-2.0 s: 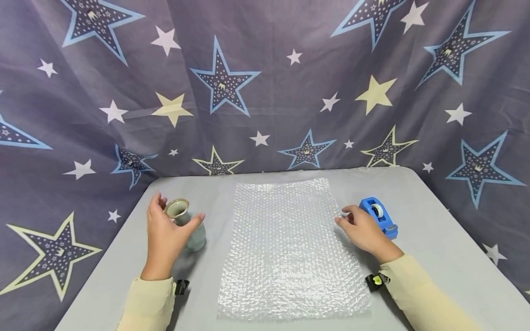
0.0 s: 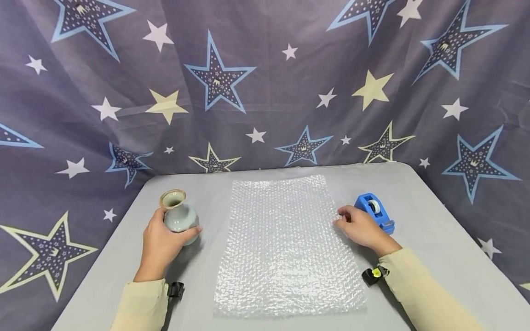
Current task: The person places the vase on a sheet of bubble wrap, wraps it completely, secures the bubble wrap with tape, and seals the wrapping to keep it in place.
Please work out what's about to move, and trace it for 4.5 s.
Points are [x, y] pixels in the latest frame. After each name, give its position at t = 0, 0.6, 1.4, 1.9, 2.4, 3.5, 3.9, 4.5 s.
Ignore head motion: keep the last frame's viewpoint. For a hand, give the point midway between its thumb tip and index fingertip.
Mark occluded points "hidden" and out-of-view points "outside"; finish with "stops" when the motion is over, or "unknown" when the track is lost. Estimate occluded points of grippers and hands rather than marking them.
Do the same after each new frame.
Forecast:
pale green ceramic vase: [179, 216] [189, 213] [202, 211] [213, 197] [227, 192] [259, 206] [266, 212] [274, 219]
left hand: [180, 216] [186, 215] [198, 214] [208, 200] [221, 194] [246, 208] [252, 215] [259, 221]

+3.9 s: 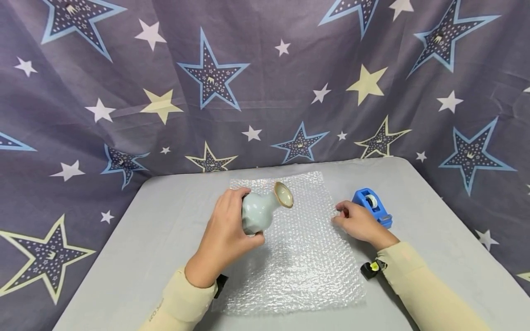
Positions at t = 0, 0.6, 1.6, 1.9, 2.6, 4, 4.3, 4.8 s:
pale green ceramic vase: [262, 209] [270, 216] [282, 226] [286, 231] [291, 242] [299, 258] [301, 262] [304, 267]
left hand: [248, 212] [256, 219] [266, 230] [270, 235] [274, 244] [283, 260] [285, 264] [287, 268]

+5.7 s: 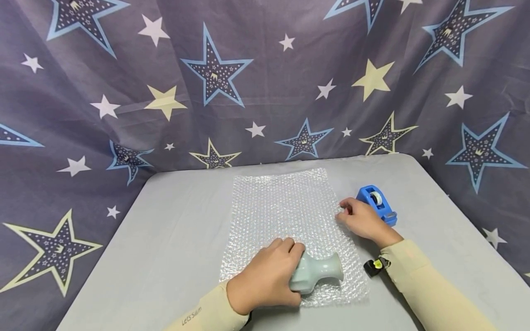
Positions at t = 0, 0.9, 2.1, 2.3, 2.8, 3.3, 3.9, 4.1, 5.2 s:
right hand: [331, 209] [331, 209] [331, 210] [331, 208] [316, 214] [303, 252] [298, 277] [299, 277] [297, 267]

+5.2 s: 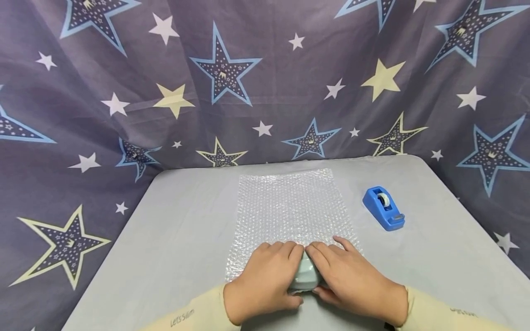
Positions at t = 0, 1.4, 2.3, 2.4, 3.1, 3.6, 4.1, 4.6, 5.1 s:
pale green ceramic vase: [308, 273] [308, 266] [306, 262] [306, 262] [306, 258] [306, 256] [306, 255] stops
left hand: [293, 275] [291, 266] [288, 264] [288, 263] [289, 258] [291, 252] [290, 252] [289, 254] [283, 248]
right hand: [303, 267] [302, 261] [301, 258] [301, 258] [301, 254] [301, 251] [298, 251] stops

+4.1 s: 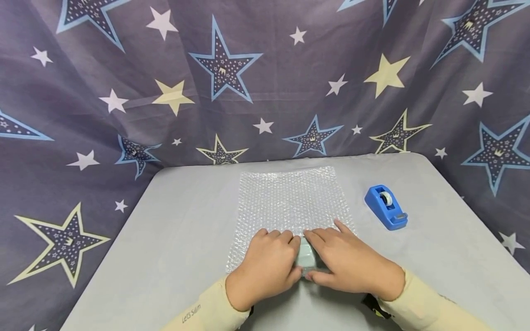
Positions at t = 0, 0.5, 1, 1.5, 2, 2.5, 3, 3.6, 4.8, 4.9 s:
pale green ceramic vase: [306, 255] [305, 254] [302, 254] [301, 252] [303, 252] [305, 252] [304, 251] [305, 249] [302, 245] [303, 245]
left hand: [291, 252] [290, 253] [283, 248] [285, 276] [283, 265] [282, 255] [282, 251] [285, 247] [290, 242] [291, 241]
right hand: [299, 250] [296, 251] [296, 252] [295, 248] [296, 247] [296, 247] [296, 245] [299, 246] [298, 240] [298, 238]

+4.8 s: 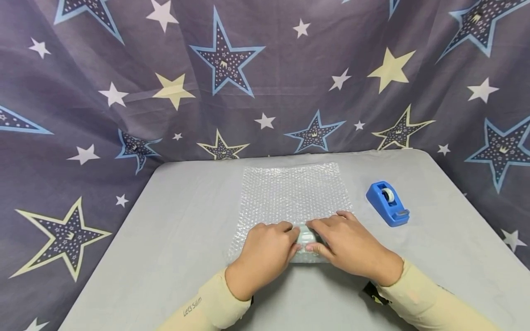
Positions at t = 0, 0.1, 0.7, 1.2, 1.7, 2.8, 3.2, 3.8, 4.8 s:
right hand: [299, 235] [300, 234] [300, 233] [302, 239] [304, 243] [304, 245] [303, 244] [302, 242] [301, 238]

